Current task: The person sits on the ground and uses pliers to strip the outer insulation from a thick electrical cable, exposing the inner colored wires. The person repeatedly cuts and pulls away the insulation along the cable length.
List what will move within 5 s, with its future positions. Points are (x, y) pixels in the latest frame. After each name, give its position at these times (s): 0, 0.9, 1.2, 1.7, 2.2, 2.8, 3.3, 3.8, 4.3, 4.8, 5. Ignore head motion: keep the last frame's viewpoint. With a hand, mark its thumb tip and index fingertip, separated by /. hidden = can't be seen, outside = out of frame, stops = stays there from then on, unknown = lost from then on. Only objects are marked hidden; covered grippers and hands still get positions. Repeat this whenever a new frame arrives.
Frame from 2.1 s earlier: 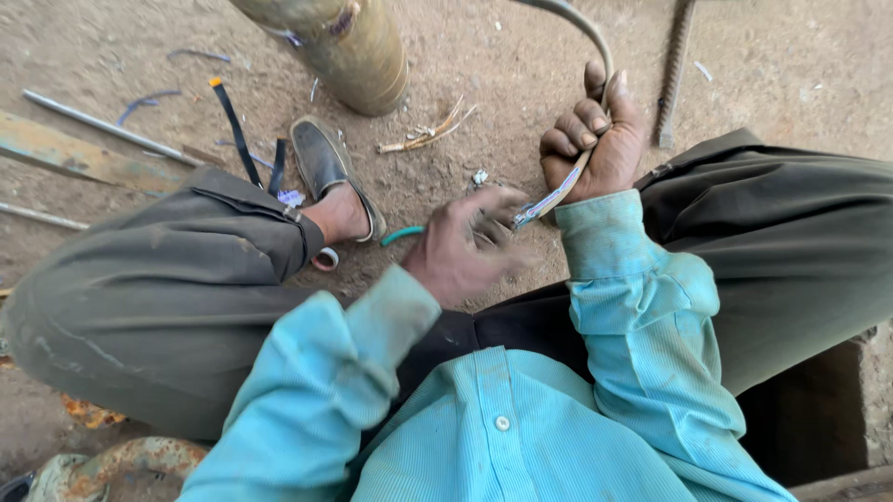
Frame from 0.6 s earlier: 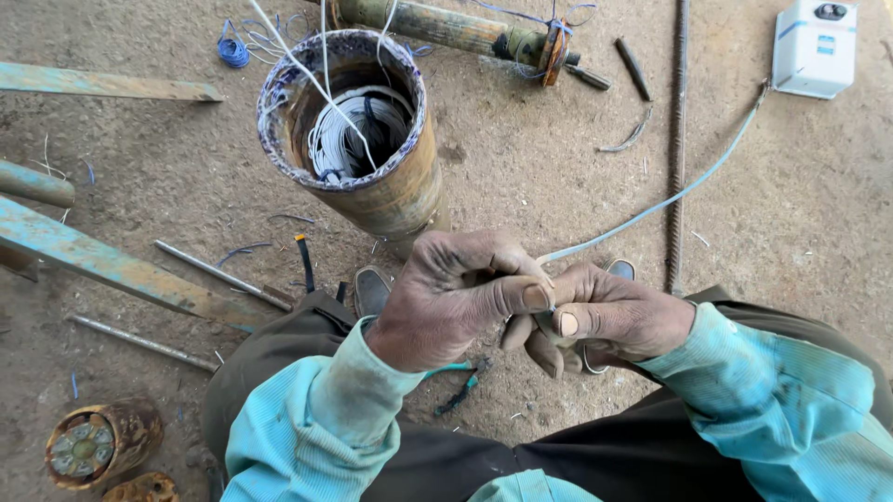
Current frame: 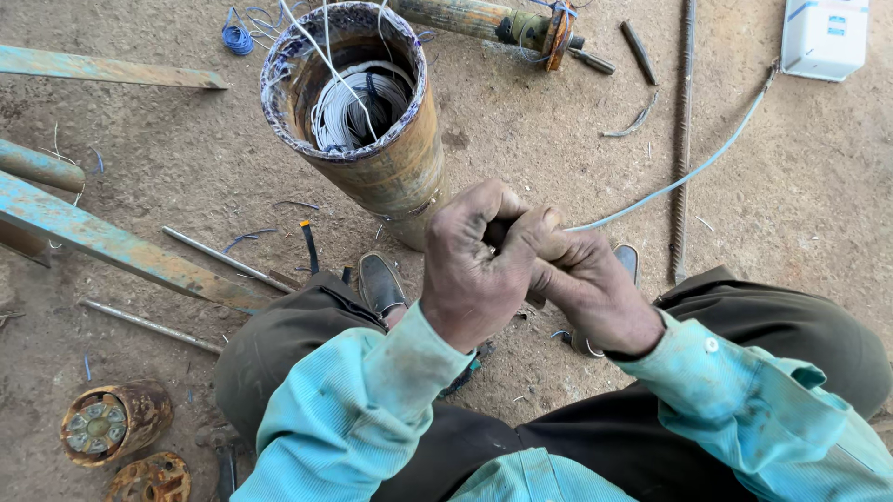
thick grey-blue electrical cable: (607, 219) (553, 226) (577, 180) (565, 148) (557, 237) (532, 266) (511, 263) (532, 236) (535, 224) (540, 221) (608, 261)
teal-handled cutting pliers: (472, 364) (472, 364) (479, 333) (488, 308) (536, 230) (350, 485) (380, 439) (504, 356) (569, 355) (570, 386) (540, 418)
left hand: (548, 207)/(525, 236) (460, 307)/(461, 302) (463, 338)/(458, 331) (468, 320)/(469, 317) (496, 237)/(479, 224) (403, 298)/(434, 292) (399, 316)/(460, 322) (531, 382)/(535, 346) (575, 376)/(573, 358) (541, 424)/(543, 411) (515, 467)/(496, 466)
right hand: (521, 266)/(510, 281) (582, 319)/(553, 298) (599, 325)/(574, 305) (569, 314)/(554, 304) (592, 284)/(572, 265) (568, 288)/(559, 287) (583, 280)/(568, 283) (621, 271)/(594, 274) (652, 296)/(631, 282) (625, 285)/(592, 295) (626, 280)/(594, 295)

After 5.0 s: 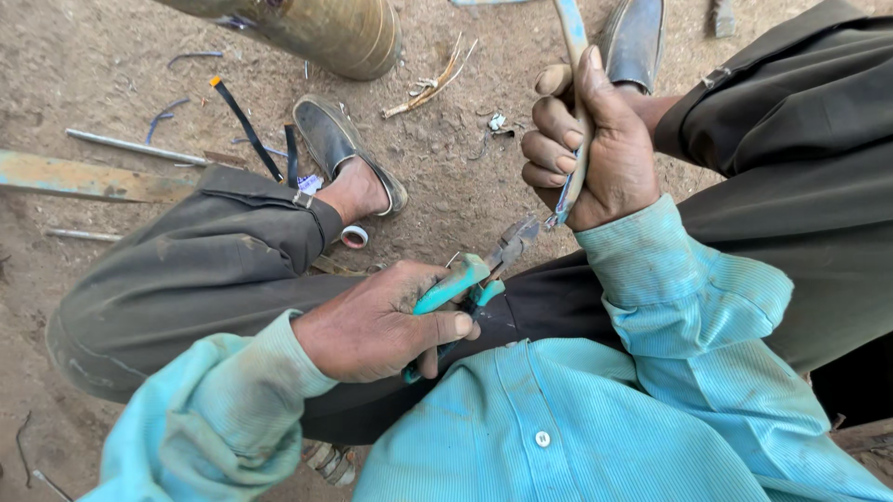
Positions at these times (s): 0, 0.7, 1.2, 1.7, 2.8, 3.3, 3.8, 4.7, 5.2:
thick grey-blue electrical cable: (571, 28) (527, 55) (549, 52) (538, 57) (527, 65) (520, 65) (522, 59) (535, 16) (545, 5)
teal-handled cutting pliers: (474, 279) (477, 284) (469, 280) (449, 252) (450, 258) (454, 254) (451, 253) (416, 243) (458, 259)
left hand: (468, 334)/(457, 332) (457, 323)/(450, 313) (419, 336)/(431, 321) (416, 287)/(419, 216) (414, 289)/(415, 225) (421, 282)/(413, 253) (419, 263)/(410, 252) (440, 272)/(441, 241) (465, 283)/(441, 279)
right hand: (606, 52)/(556, 92) (552, 79)/(495, 125) (581, 54)/(515, 105) (569, 65)/(510, 110) (542, 82)/(494, 120) (527, 89)/(488, 114) (528, 89)/(488, 112) (572, 49)/(515, 82) (570, 50)/(518, 73)

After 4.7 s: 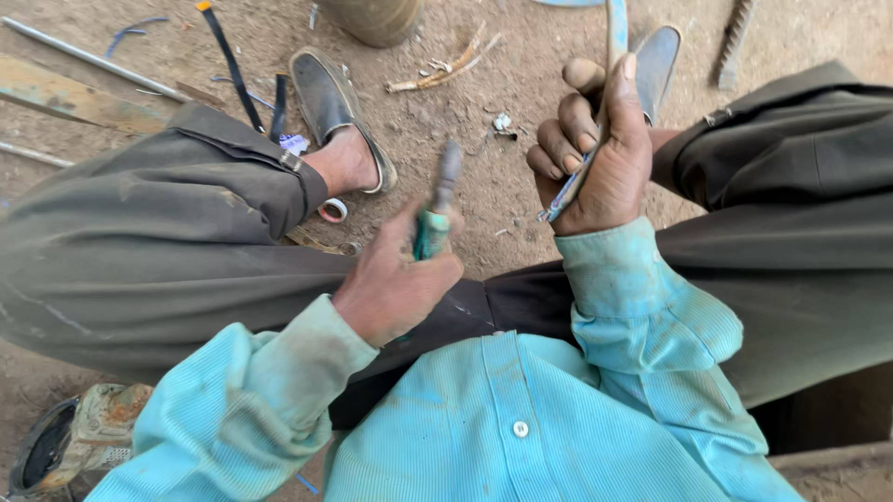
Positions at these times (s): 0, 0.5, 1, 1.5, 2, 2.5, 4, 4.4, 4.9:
thick grey-blue electrical cable: (617, 21) (626, 13) (625, 30) (623, 39) (639, 32) (639, 24) outside outside outside
teal-handled cutting pliers: (434, 223) (473, 247) (477, 230) (483, 227) (490, 232) (487, 228) (485, 213) (476, 202) hidden
left hand: (454, 257)/(458, 226) (477, 273)/(451, 264) (447, 258)/(444, 195) (450, 250)/(446, 227) (476, 258)/(461, 235) (481, 243)/(464, 224) (459, 227)/(450, 204) (503, 216)/(497, 220) (518, 189)/(511, 169)
right hand: (641, 62)/(578, 81) (638, 63)/(579, 74) (621, 68)/(568, 82) (625, 70)/(569, 86) (653, 72)/(593, 79) (654, 65)/(598, 74) (662, 59)/(591, 63) (668, 55)/(609, 56) (697, 78)/(649, 73)

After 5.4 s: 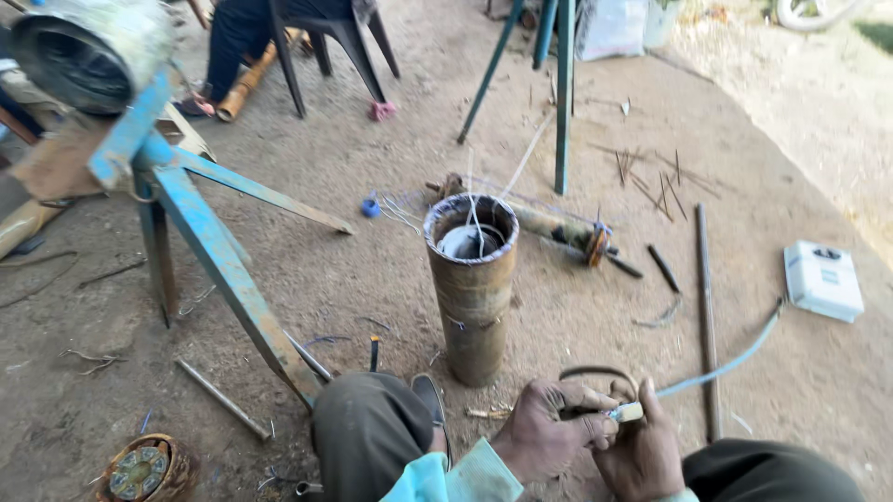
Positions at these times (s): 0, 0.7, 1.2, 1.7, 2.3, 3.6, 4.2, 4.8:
thick grey-blue electrical cable: (572, 372) (581, 436) (578, 378) (581, 342) (585, 337) (584, 351) (602, 356) (628, 345)
left hand: (612, 422)/(622, 411) (572, 392)/(588, 390) (578, 392)/(582, 404) (579, 358)/(591, 367) (612, 376)/(572, 387) (584, 390)/(591, 384) (588, 356)/(589, 352) (584, 352)/(589, 352)
right hand: (642, 383)/(619, 401) (613, 435)/(594, 428) (605, 445)/(596, 443) (611, 408)/(600, 381) (589, 418)/(584, 404) (607, 403)/(586, 415) (589, 394)/(577, 386) (612, 358)/(581, 383)

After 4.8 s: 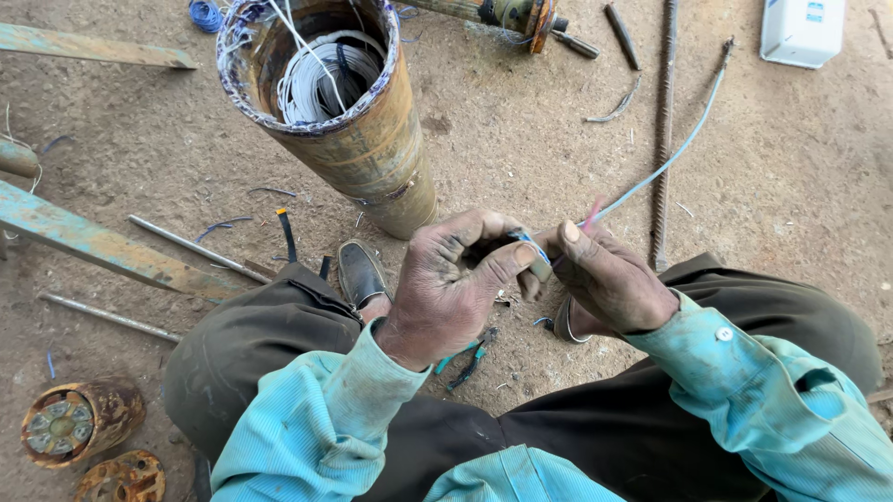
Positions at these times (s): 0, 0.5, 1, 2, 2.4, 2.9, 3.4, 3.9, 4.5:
thick grey-blue electrical cable: (593, 220) (620, 241) (568, 272) (541, 231) (517, 278) (509, 303) (498, 297) (521, 242) (540, 225)
left hand: (530, 253)/(538, 248) (527, 256)/(530, 253) (506, 310)/(514, 307) (466, 381)/(501, 359) (496, 389)/(507, 361) (480, 373)/(485, 359) (482, 325)/(498, 316) (546, 367)/(554, 342) (564, 360)/(578, 340)
right hand: (569, 235)/(527, 269) (549, 282)/(526, 262) (540, 337)/(535, 298) (540, 359)/(518, 331) (532, 359)/(526, 329) (524, 331)/(517, 306) (592, 278)/(594, 267) (612, 227)/(590, 244) (633, 230)/(620, 249)

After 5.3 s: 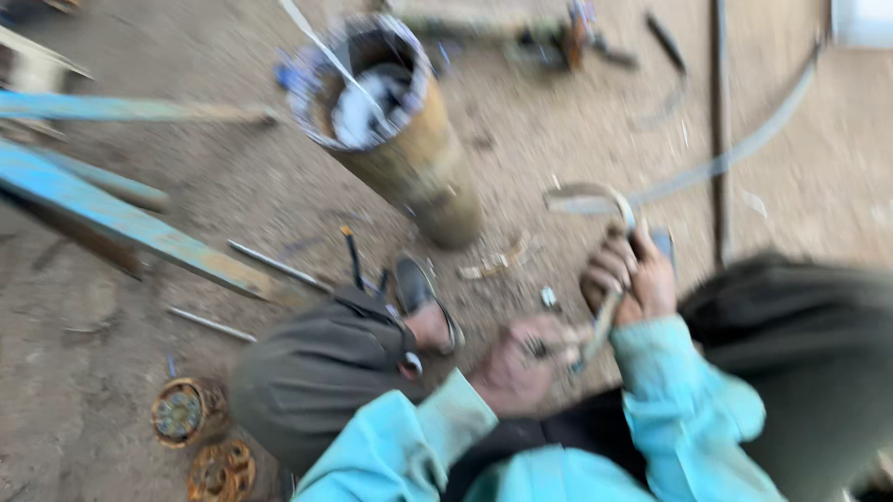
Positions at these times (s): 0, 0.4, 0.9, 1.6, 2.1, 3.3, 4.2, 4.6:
thick grey-blue electrical cable: (551, 199) (549, 168) (543, 142) (537, 169) (531, 192) (611, 202) (614, 211) (604, 211)
teal-handled cutting pliers: hidden (514, 344) (525, 350) (544, 246) (478, 297) (526, 302) (507, 328) (507, 324)
left hand: (576, 355)/(591, 335) (502, 306)/(499, 310) (514, 345)/(514, 345) (514, 255)/(509, 250) (482, 298)/(489, 284) (543, 344)/(533, 334) (503, 345)/(486, 329) (487, 343)/(485, 312)
right hand: (645, 218)/(625, 232) (657, 210)/(620, 211) (639, 200)/(598, 200) (582, 228)/(571, 224) (622, 231)/(596, 235) (632, 222)/(607, 254) (632, 224)/(604, 260) (620, 220)/(595, 256)

